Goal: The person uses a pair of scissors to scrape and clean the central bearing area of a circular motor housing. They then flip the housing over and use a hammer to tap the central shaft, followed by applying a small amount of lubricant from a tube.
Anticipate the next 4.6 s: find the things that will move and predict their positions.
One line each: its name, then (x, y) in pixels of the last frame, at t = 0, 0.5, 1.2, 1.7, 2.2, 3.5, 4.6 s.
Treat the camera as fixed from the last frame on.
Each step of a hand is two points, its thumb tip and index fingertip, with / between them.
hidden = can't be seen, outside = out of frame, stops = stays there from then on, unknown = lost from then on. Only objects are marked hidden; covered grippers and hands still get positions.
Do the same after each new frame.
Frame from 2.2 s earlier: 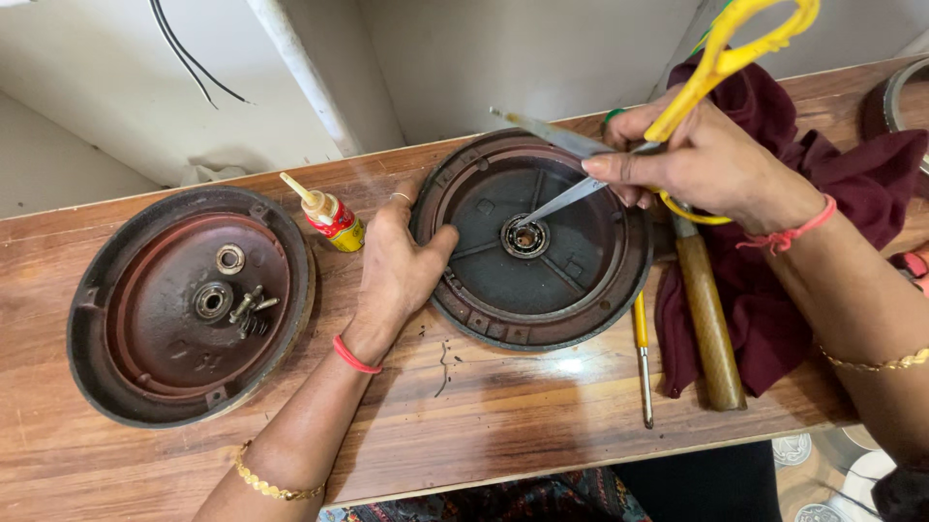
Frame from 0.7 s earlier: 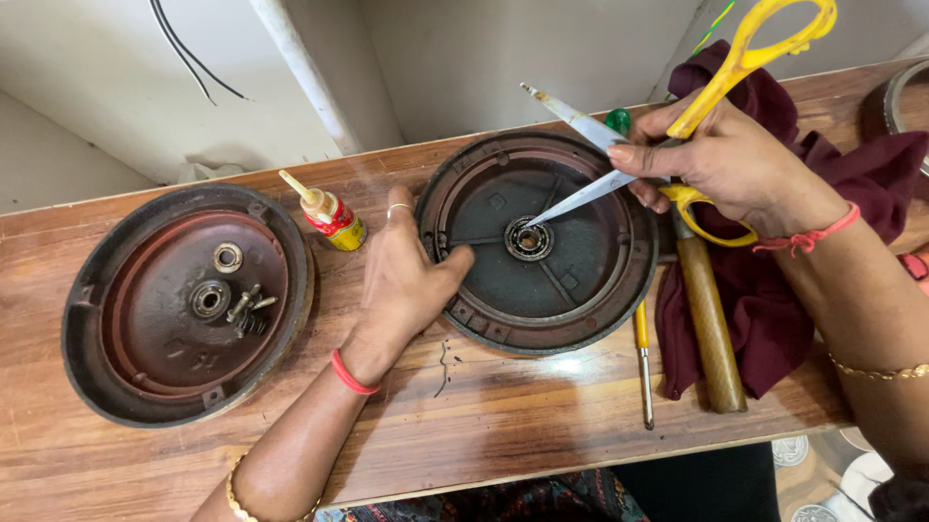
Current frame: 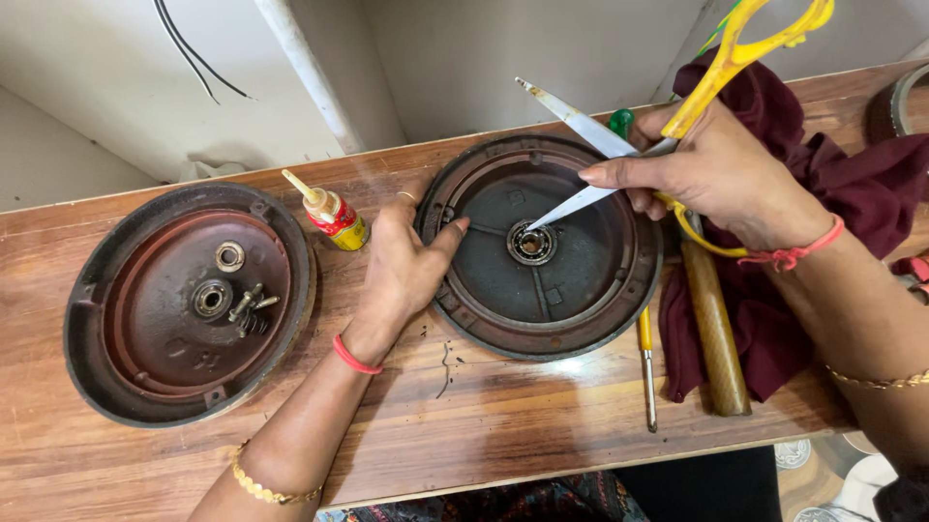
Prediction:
yellow-handled scissors: (650, 157) (644, 158) (667, 165) (672, 164) (680, 154) (702, 156) (655, 224)
left hand: (464, 222)/(442, 173) (465, 222)/(447, 170) (466, 223)/(444, 169) (464, 222)/(446, 171) (465, 223)/(448, 173) (462, 226)/(442, 177) (451, 255)/(417, 178)
right hand: (594, 178)/(616, 177) (594, 169)/(600, 157) (620, 206)/(631, 193) (616, 196)/(637, 199) (626, 177)/(635, 181) (640, 184)/(654, 187) (593, 232)/(658, 230)

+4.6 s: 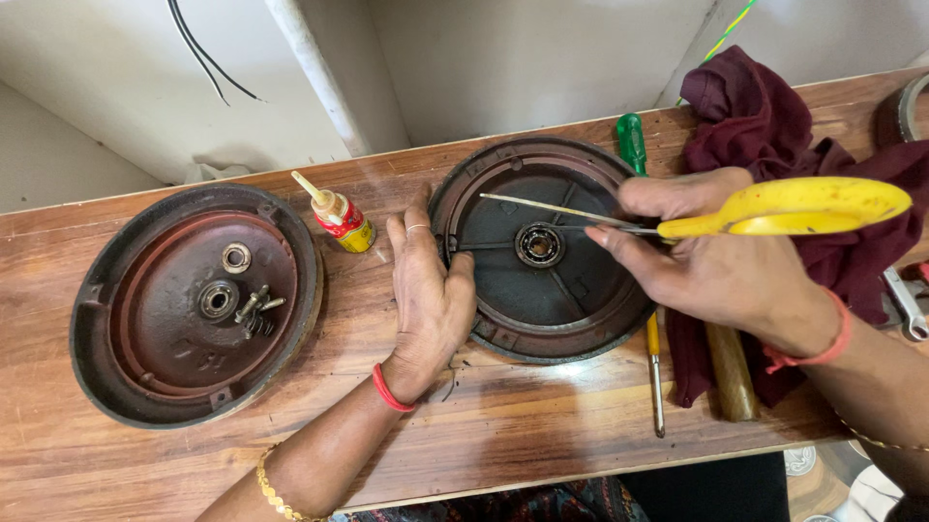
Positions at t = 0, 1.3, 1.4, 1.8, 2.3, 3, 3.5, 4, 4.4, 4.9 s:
yellow-handled scissors: (662, 231) (673, 195) (671, 197) (659, 211) (691, 194) (818, 167) (696, 204) (661, 227) (669, 183) (664, 179)
left hand: (456, 259)/(423, 183) (458, 244)/(441, 217) (466, 230)/(447, 193) (460, 236)/(444, 201) (467, 228)/(453, 195) (463, 230)/(449, 196) (463, 234)/(443, 191) (461, 233)/(443, 194) (461, 238)/(444, 195) (462, 231)/(453, 191)
right hand: (599, 238)/(664, 237) (607, 216)/(652, 226) (603, 216)/(657, 224) (591, 230)/(669, 231) (634, 218)/(641, 212) (763, 194)/(798, 180) (626, 222)/(689, 232) (598, 238)/(651, 227) (626, 187)/(639, 192) (625, 176)/(634, 179)

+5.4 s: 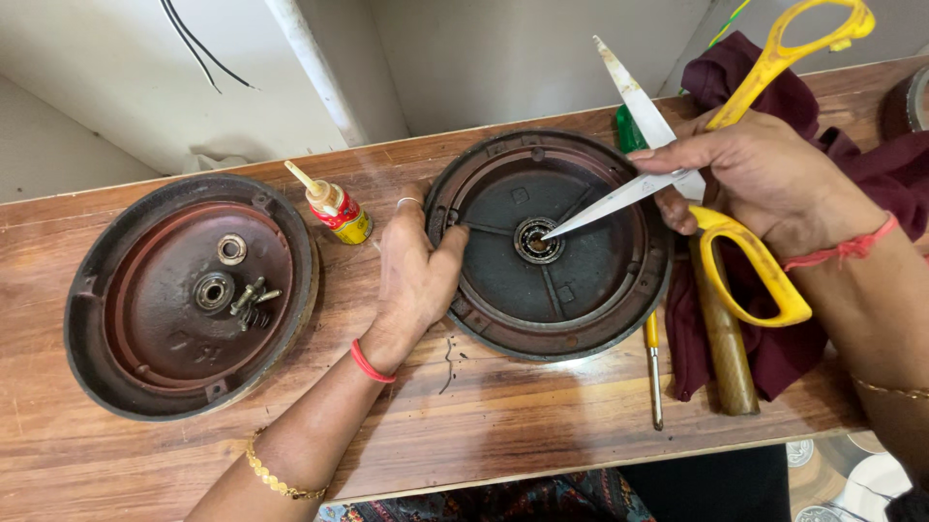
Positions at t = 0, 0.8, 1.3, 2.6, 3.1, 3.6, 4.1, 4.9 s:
yellow-handled scissors: (679, 165) (669, 181) (671, 172) (693, 178) (686, 181) (680, 209) (695, 190) (667, 217)
left hand: (458, 230)/(440, 190) (460, 225)/(434, 194) (462, 224)/(435, 193) (461, 227)/(436, 194) (457, 230)/(433, 199) (459, 224)/(434, 193) (458, 226)/(433, 176) (453, 239)/(431, 172)
right hand: (640, 156)/(644, 169) (623, 178)/(636, 189) (633, 171)/(644, 179) (642, 212)/(682, 203) (629, 215)/(655, 201) (620, 249)/(646, 224) (633, 230)/(653, 207) (607, 241)/(646, 226)

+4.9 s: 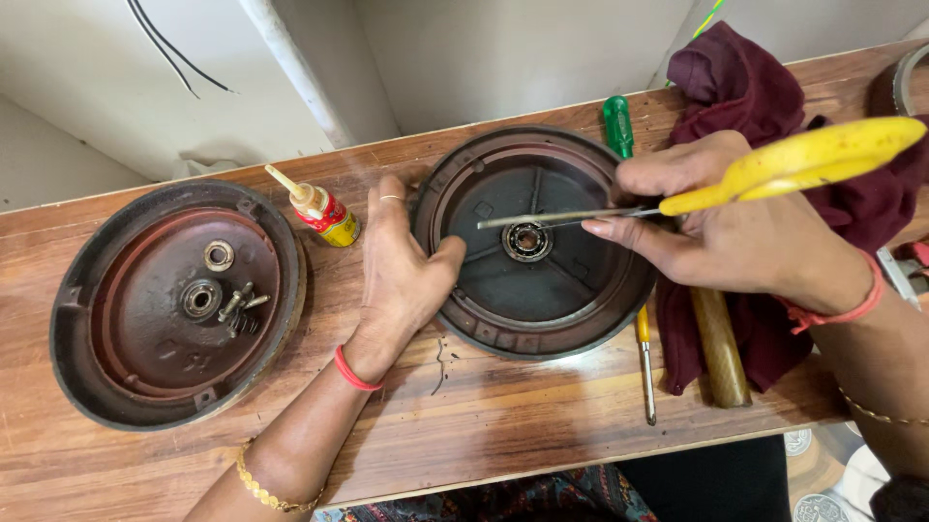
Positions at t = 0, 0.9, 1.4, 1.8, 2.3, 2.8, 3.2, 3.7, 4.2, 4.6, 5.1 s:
yellow-handled scissors: (658, 210) (657, 149) (679, 147) (646, 170) (637, 146) (608, 164) (609, 145) (619, 149) (612, 163) (591, 152) (599, 146)
left hand: (444, 235)/(421, 166) (451, 229)/(424, 184) (461, 286)/(407, 211) (445, 198)/(404, 158) (449, 196)/(434, 180) (447, 197)/(431, 175) (445, 197)/(433, 162) (449, 197)/(440, 176) stops
right hand: (598, 235)/(637, 219) (611, 168)/(627, 173) (631, 160)/(640, 167) (592, 187)/(604, 198) (583, 160)/(602, 172) (562, 182)/(576, 183) (561, 158)/(586, 154) (576, 158)/(595, 157) (566, 175)/(584, 184) (546, 174)/(571, 183) (558, 170)/(573, 171)

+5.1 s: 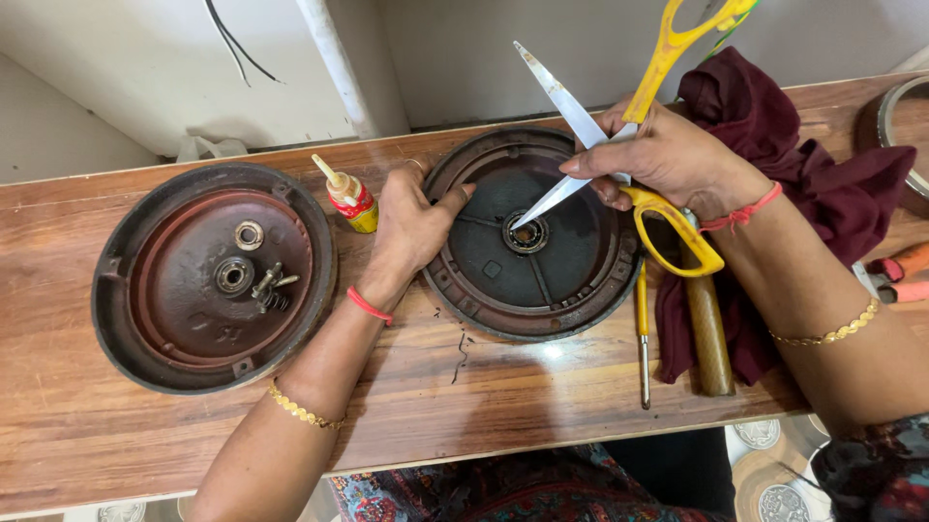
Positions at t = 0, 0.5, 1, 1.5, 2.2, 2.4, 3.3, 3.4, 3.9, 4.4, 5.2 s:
yellow-handled scissors: (610, 152) (622, 153) (598, 146) (568, 120) (596, 112) (618, 130) (647, 143) (642, 147) (656, 131) (633, 141) (636, 152)
round motor housing with dark ribbed centre and ball bearing: (528, 233) (530, 232) (531, 232) (528, 234) (531, 232) (536, 234) (528, 223) (517, 210) (516, 201) stops
left hand: (470, 188)/(459, 174) (469, 190)/(457, 178) (469, 188)/(455, 178) (467, 189)/(457, 171) (469, 187)/(456, 174) (469, 199)/(455, 178) (455, 228)/(460, 203) (449, 224)/(448, 200) (450, 219)/(445, 179) (451, 218)/(448, 182) (453, 216)/(452, 183)
right hand: (571, 172)/(584, 173) (578, 167)/(594, 170) (562, 171)/(580, 175) (542, 144)/(548, 136) (559, 134)/(573, 136) (586, 168)/(593, 159) (593, 177)/(611, 153) (582, 176)/(626, 148) (592, 155)/(638, 144) (578, 161)/(582, 139) (583, 168)/(598, 148)

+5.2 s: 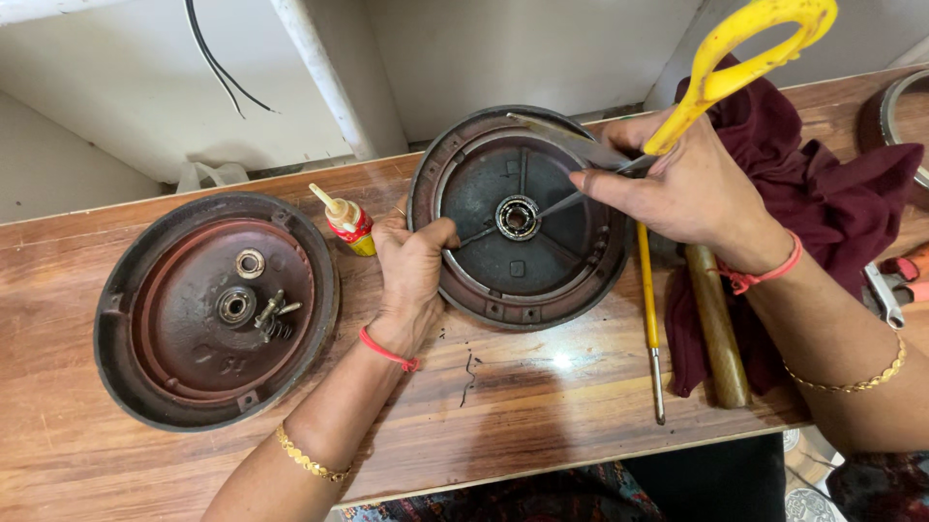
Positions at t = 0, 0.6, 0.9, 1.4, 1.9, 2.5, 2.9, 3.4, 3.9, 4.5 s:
yellow-handled scissors: (636, 164) (623, 191) (632, 175) (621, 180) (640, 166) (626, 181) (614, 202) (553, 296) (541, 321) (650, 158)
left hand: (452, 235)/(450, 202) (453, 233)/(450, 197) (452, 234)/(449, 205) (454, 230)/(423, 196) (453, 236)/(444, 198) (451, 238)/(429, 209) (451, 231)/(418, 208) (448, 240)/(445, 201) (452, 237)/(449, 201) (431, 204)/(411, 200)
right hand: (582, 183)/(597, 161) (575, 211)/(608, 209) (580, 192)/(603, 182) (571, 203)/(585, 198) (588, 187)/(593, 172) (578, 196)/(605, 193) (570, 218)/(583, 189) (538, 307)/(542, 289) (524, 328)/(534, 320) (586, 177)/(600, 157)

